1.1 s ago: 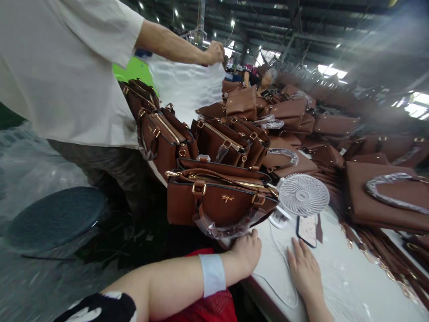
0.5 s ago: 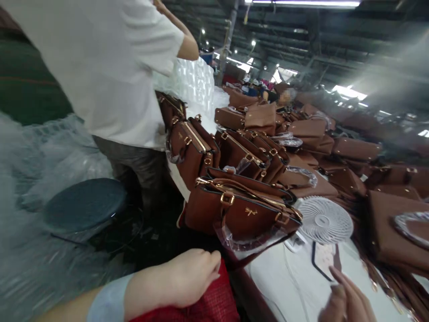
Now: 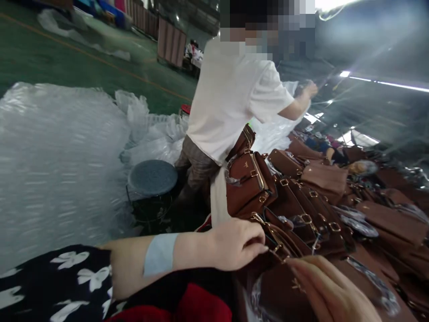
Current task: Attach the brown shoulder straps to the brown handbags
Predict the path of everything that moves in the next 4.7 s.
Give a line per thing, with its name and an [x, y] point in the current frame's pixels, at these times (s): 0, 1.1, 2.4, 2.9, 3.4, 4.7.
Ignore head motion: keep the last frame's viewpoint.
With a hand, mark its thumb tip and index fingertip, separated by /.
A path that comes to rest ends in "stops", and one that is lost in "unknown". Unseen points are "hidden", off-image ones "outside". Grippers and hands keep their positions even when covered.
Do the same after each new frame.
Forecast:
brown shoulder strap with gold clasps: [288, 255] [288, 243] [276, 238] [279, 235] [279, 235] [275, 234]
left hand: [263, 250]/[262, 250] [267, 214]/[267, 216] [249, 215]/[248, 214] [254, 207]/[252, 214] [264, 198]/[256, 209] [262, 222]/[262, 225]

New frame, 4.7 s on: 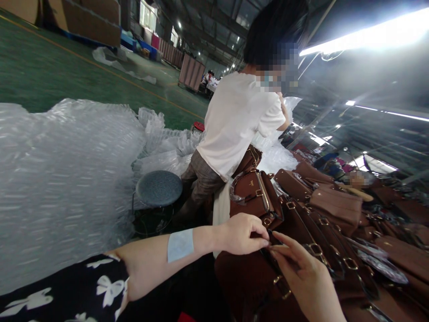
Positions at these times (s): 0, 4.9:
brown shoulder strap with gold clasps: [282, 264] outside
left hand: [268, 246]/[268, 250] outside/[218, 315]

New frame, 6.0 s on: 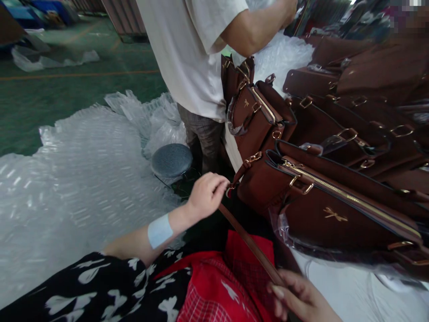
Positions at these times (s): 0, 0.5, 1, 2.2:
brown shoulder strap with gold clasps: [248, 240] [249, 249] [249, 245] [335, 231]
left hand: [226, 186]/[228, 188] [243, 220]/[237, 224] [255, 239]/[241, 246] unknown
right hand: [272, 286]/[273, 303] [266, 278]/[271, 296] [274, 267]/[268, 259] outside

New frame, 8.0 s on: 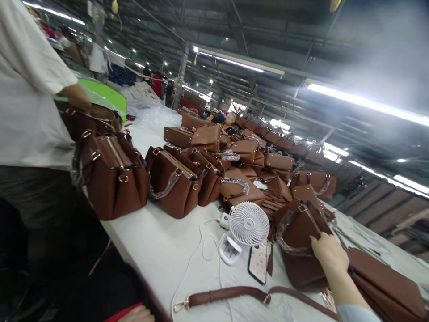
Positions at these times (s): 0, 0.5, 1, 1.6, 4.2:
brown handbag with gold zipper: [305, 246] [268, 258] [133, 304] [35, 286] [152, 240]
brown shoulder strap with gold clasps: [261, 294] [261, 294] hidden hidden [172, 185]

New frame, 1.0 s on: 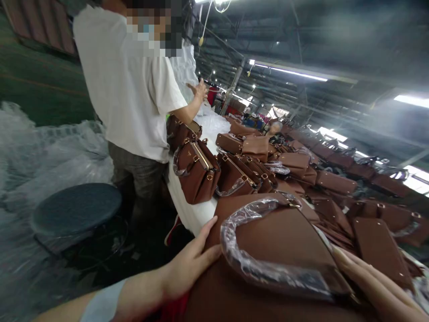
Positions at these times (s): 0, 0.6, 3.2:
brown handbag with gold zipper: [268, 264] [201, 233] [238, 227]
left hand: [222, 242]/[221, 215] [169, 198]/[177, 196] [194, 198]/[194, 203]
right hand: [343, 277]/[321, 249] [225, 205]/[221, 200] [239, 191]/[240, 190]

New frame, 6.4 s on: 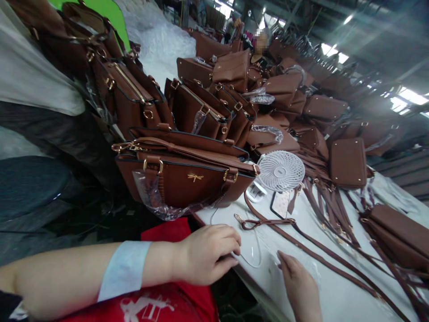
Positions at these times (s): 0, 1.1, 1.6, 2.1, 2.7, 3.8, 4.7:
brown shoulder strap with gold clasps: [302, 246] [302, 246] [222, 152] [223, 153] [210, 153] [210, 152] [210, 150]
left hand: [236, 264]/[239, 259] [62, 173]/[73, 167] [106, 154]/[113, 148] [109, 155]/[108, 154] [92, 148]/[97, 151] [80, 150]/[90, 151] [109, 154]/[113, 151]

